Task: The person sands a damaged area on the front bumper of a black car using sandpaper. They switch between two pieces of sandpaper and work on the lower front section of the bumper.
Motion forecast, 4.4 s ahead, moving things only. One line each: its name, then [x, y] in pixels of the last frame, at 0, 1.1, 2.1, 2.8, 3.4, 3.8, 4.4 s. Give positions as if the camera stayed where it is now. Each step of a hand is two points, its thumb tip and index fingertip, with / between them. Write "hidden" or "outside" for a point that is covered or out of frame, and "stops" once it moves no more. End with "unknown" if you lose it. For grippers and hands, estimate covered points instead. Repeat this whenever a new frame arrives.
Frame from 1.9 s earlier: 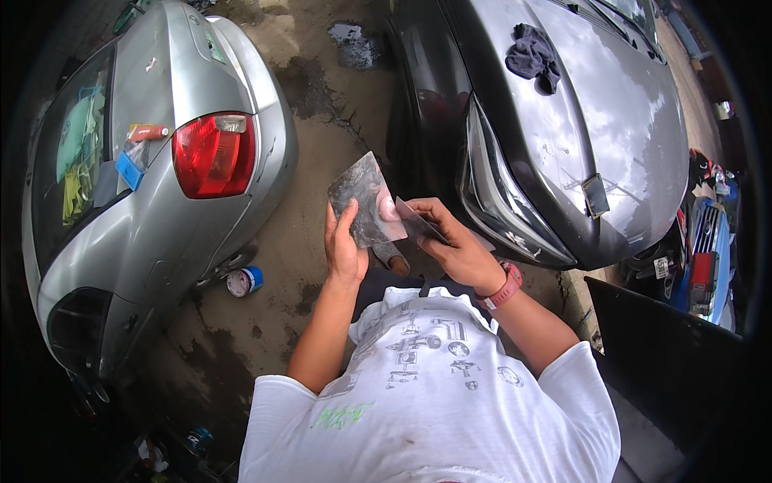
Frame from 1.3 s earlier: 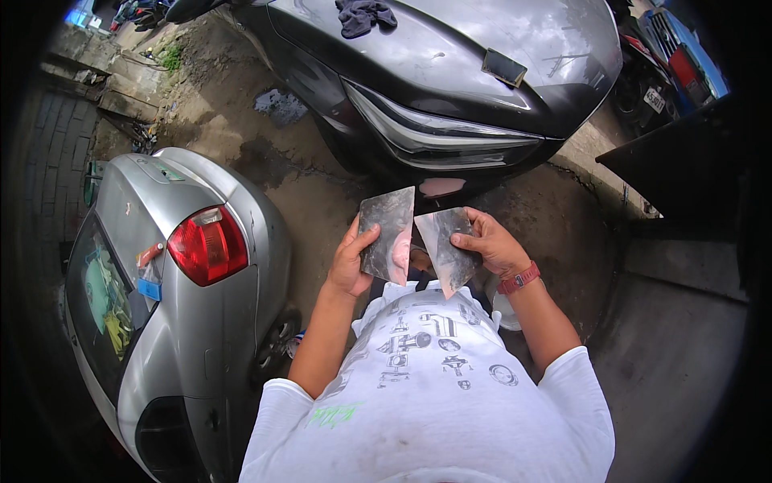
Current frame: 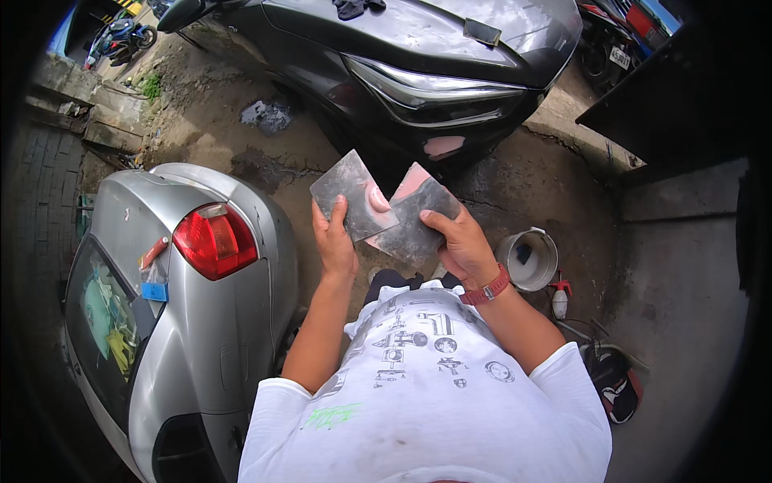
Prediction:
metal putty spreader with blob of pink filler: [353, 197] [325, 217] [328, 215] [322, 208] [366, 229] [324, 208] [329, 208]
metal putty spreader with pink-smeared edge: [414, 217] [369, 253] [370, 254] [373, 280] [415, 205] [371, 237] [398, 211]
left hand: [338, 194]/[333, 179] [314, 216]/[313, 203] [317, 214]/[317, 201] [307, 210]/[306, 194] [351, 218]/[358, 198] [314, 206]/[315, 195] [319, 205]/[325, 192]
right hand: [424, 221]/[415, 196] [384, 285]/[348, 271] [388, 289]/[346, 276] [379, 262]/[375, 237] [429, 231]/[405, 199] [389, 273]/[348, 258] [407, 241]/[372, 216]

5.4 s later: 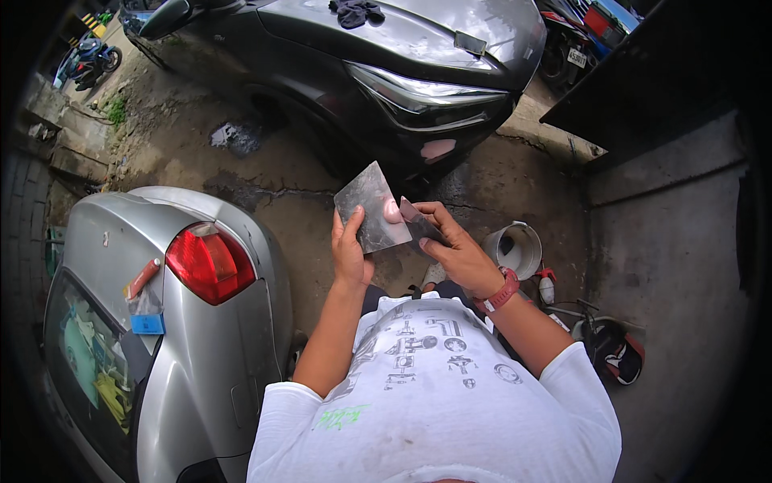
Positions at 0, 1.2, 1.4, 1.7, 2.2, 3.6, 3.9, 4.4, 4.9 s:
metal putty spreader with blob of pink filler: [372, 209] [362, 218] [349, 212] [373, 220] [383, 222] [344, 211] [380, 230] [398, 213] [437, 219]
metal putty spreader with pink-smeared edge: [421, 225] [418, 233] [405, 242] [425, 219] [444, 210] [379, 244] [414, 231] [459, 225] [477, 203]
left hand: [363, 208]/[362, 192] [351, 213]/[346, 199] [339, 211]/[334, 197] [363, 214]/[365, 198] [372, 216]/[377, 205] [335, 214]/[335, 198] [361, 220]/[362, 204] [390, 208]/[389, 194] [431, 209]/[418, 203]
right hand: [424, 235]/[416, 203] [422, 262]/[388, 241] [421, 275]/[380, 268] [434, 242]/[414, 213] [456, 212]/[441, 195] [394, 277]/[365, 255] [415, 246]/[403, 209] [465, 219]/[457, 208] [473, 226]/[461, 201]

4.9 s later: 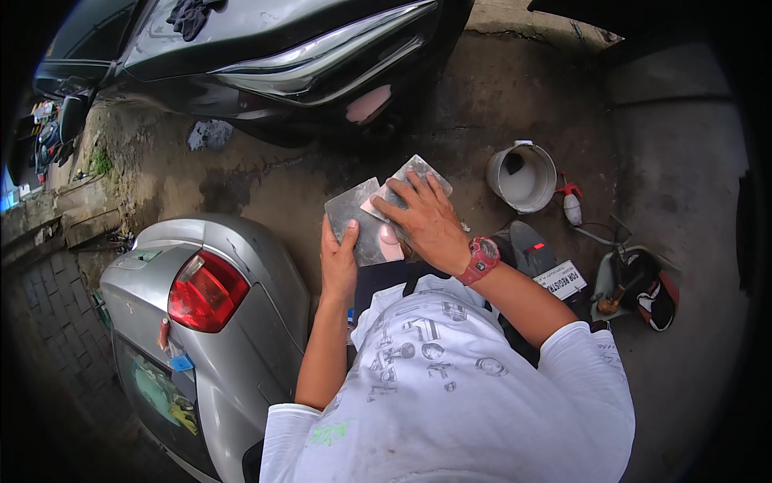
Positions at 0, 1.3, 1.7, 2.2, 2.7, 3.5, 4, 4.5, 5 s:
metal putty spreader with blob of pink filler: [363, 222] [354, 163] [346, 167] [384, 170] stops
metal putty spreader with pink-smeared edge: [407, 193] [397, 154] [397, 163] [407, 114] [382, 109] [377, 106] [372, 103] [372, 100] [387, 111]
left hand: [346, 219]/[339, 205] [348, 166]/[342, 160] [341, 170]/[335, 163] [378, 169]/[376, 163] stops
right hand: [407, 224]/[378, 202] [399, 168]/[382, 163] [406, 170]/[390, 161] [413, 123]/[401, 104] [400, 114]/[368, 106] [394, 109]/[360, 106] [388, 105]/[355, 102] [387, 105]/[355, 101] [401, 115]/[372, 111]

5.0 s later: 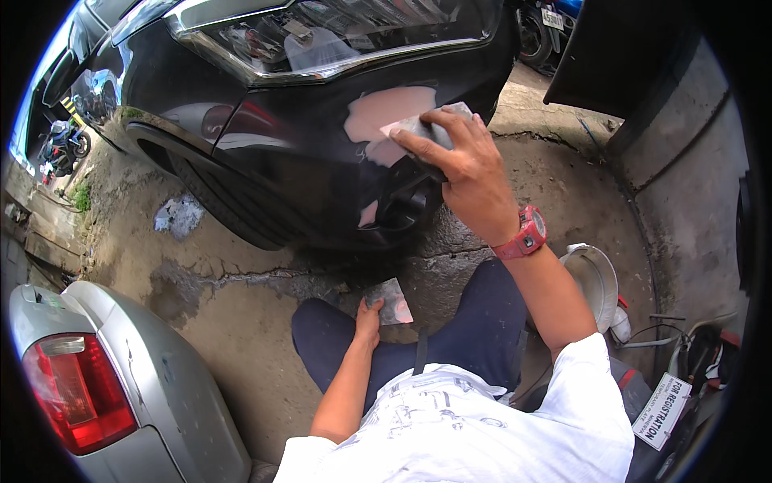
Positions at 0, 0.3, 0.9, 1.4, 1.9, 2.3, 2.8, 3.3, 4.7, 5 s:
metal putty spreader with blob of pink filler: [388, 303] [387, 303] [388, 304] [388, 304] [388, 305] [388, 305] [388, 306] [389, 306] [356, 277] [338, 270]
metal putty spreader with pink-smeared edge: [427, 135] [434, 103] [441, 109] [448, 116] [438, 127] [427, 107] [442, 101] [460, 89] [422, 268] [404, 270]
left hand: [381, 298]/[377, 289] [381, 299]/[378, 292] [382, 300]/[378, 291] [381, 300]/[377, 291] [380, 301]/[376, 292] [380, 301]/[376, 292] [380, 301]/[375, 292] [382, 301]/[377, 293] [336, 276]/[337, 261] [325, 275]/[316, 265]
right hand: [451, 155]/[401, 124] [462, 125]/[417, 88] [465, 130]/[425, 94] [463, 137]/[426, 107] [461, 145]/[419, 112] [451, 132]/[409, 97] [461, 120]/[426, 87] [480, 112]/[445, 78] [435, 287]/[401, 269] [423, 296]/[378, 291]

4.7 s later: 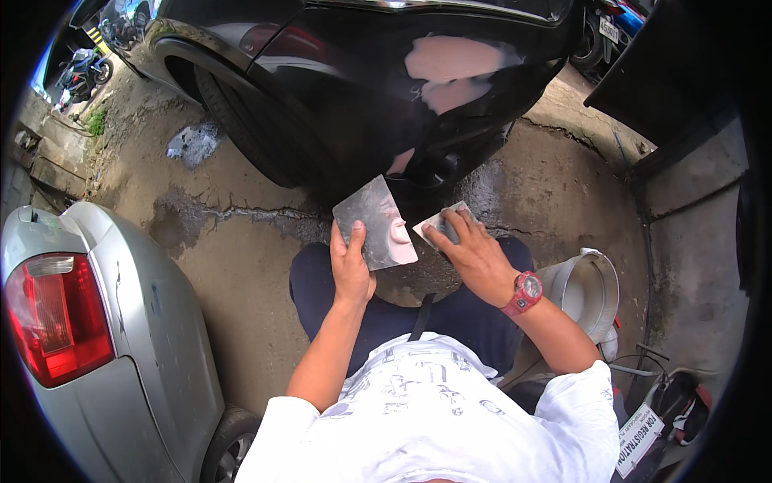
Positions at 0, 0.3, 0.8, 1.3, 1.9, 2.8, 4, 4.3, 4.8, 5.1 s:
metal putty spreader with blob of pink filler: [375, 225] [359, 214] [379, 239] [400, 237] stops
metal putty spreader with pink-smeared edge: [445, 229] [429, 226] [522, 180] [448, 90] [425, 82] [428, 118] [437, 79] [419, 60] [436, 111] [421, 52]
left hand: [356, 219]/[358, 205] [345, 216]/[336, 205] [364, 234]/[363, 226] [385, 233]/[388, 224] [391, 229]/[393, 220] [392, 227]/[394, 218] [388, 232]/[389, 224] stops
right hand: [454, 252]/[425, 225] [441, 259]/[399, 243] [532, 190]/[551, 136] [488, 123]/[419, 62] [434, 98]/[393, 56] [443, 144]/[385, 94] [453, 100]/[405, 48] [435, 85]/[388, 41] [451, 144]/[392, 90] [443, 69]/[394, 24]

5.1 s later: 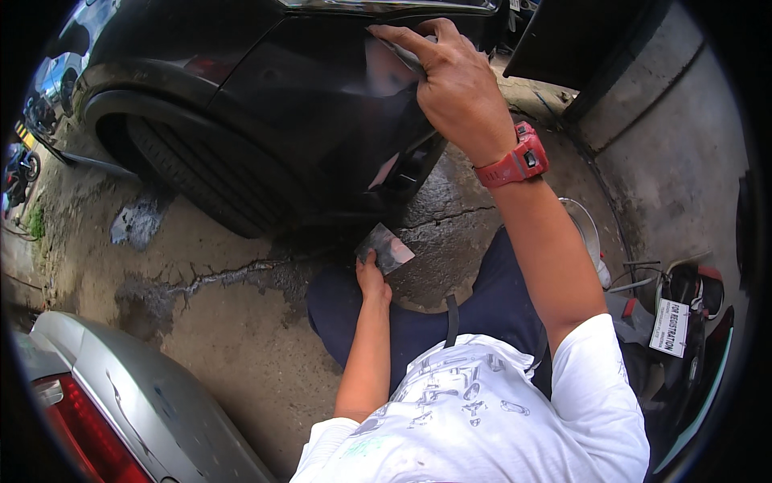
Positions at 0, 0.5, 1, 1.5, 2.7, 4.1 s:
metal putty spreader with blob of pink filler: [385, 249] [380, 251] [375, 256] [372, 258] [386, 260] [344, 259]
metal putty spreader with pink-smeared edge: [408, 53] [425, 116] [430, 54] [442, 100] [448, 222] [477, 185]
left hand: [370, 248]/[367, 240] [367, 251]/[363, 243] [361, 255]/[357, 247] [360, 256]/[356, 248] [370, 257]/[363, 246] [329, 263]/[325, 252]
right hand: [429, 67]/[379, 29] [444, 141]/[384, 110] [455, 75]/[405, 37] [453, 119]/[408, 90] [462, 239]/[428, 225] [482, 207]/[466, 160]

